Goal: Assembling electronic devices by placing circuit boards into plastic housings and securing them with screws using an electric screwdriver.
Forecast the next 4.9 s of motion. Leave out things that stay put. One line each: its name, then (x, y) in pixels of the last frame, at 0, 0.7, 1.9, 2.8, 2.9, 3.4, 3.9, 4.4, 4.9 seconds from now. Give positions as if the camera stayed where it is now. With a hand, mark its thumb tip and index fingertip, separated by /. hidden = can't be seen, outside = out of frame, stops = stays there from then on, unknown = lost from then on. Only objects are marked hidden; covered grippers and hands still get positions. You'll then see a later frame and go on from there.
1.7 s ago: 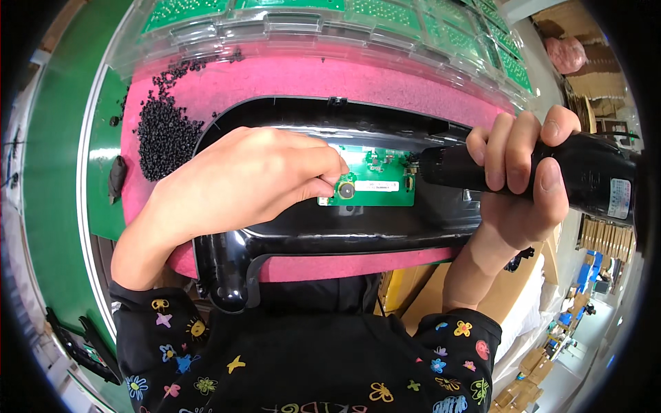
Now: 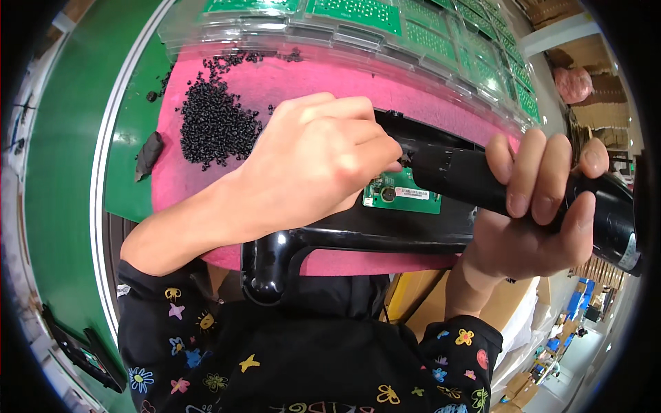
black electric screwdriver: (516, 189) (516, 155) (510, 201) (508, 205) (508, 198) (509, 212) (517, 223) (537, 209) (540, 204)
left hand: (371, 168)/(387, 150) (373, 119)/(363, 114) (377, 170)/(374, 153) (384, 159)/(374, 135) (378, 161)/(373, 139) (375, 188)/(377, 170) (382, 192)/(381, 176) (369, 168)/(365, 123) (354, 116)/(378, 90)
right hand: (590, 216)/(592, 161) (483, 143)/(483, 99) (569, 252)/(584, 198) (438, 246)/(466, 178) (436, 241)/(464, 173) (571, 253)/(578, 206) (566, 280)/(585, 220) (547, 224)/(555, 172) (525, 225)/(532, 176)

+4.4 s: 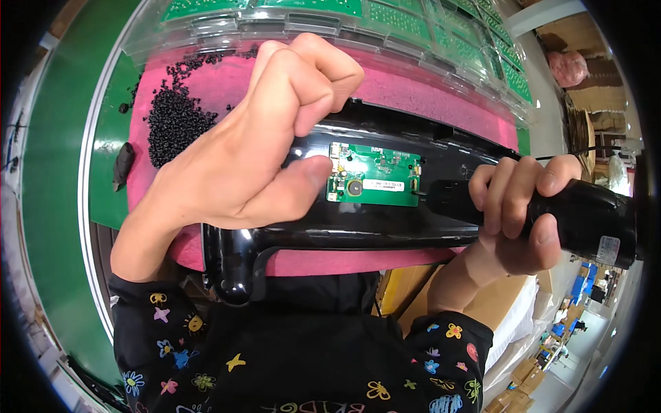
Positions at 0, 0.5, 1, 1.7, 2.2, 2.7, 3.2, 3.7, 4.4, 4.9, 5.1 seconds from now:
black electric screwdriver: (532, 210) (536, 205) (524, 113) (506, 120) stops
black plastic housing with green circuit board: (367, 191) (367, 191) (366, 200) (384, 200) (373, 204) (16, 147) (36, 177) (30, 206) stops
left hand: (320, 171)/(306, 121) (313, 110)/(336, 78) (313, 137)/(316, 118) (325, 142)/(320, 124) (261, 157)/(276, 134) (35, 219)/(41, 194) (27, 211)/(35, 186) (51, 205)/(44, 197) (195, 255)/(212, 250) (322, 275)/(329, 276) (316, 308)/(326, 313)
right hand: (542, 235)/(554, 168) (513, 237)/(525, 174) (571, 146)/(552, 119) (357, 412)/outside outside outside/(522, 380) (518, 393)/(573, 357) unknown

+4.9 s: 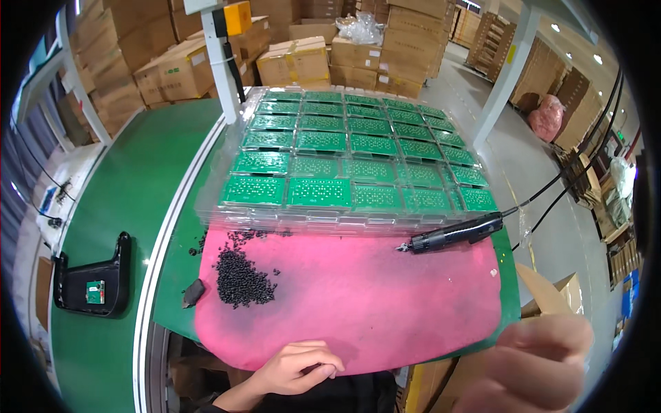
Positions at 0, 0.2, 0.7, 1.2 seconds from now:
white foam wrapping sheet: hidden (540, 319) (519, 397) (511, 410)
left hand: (333, 366)/(339, 368) (330, 389)/(338, 393) (383, 393)/(385, 397) (383, 376)/(388, 382)
right hand: outside outside (539, 373)/(559, 366) (520, 387)/(532, 380)

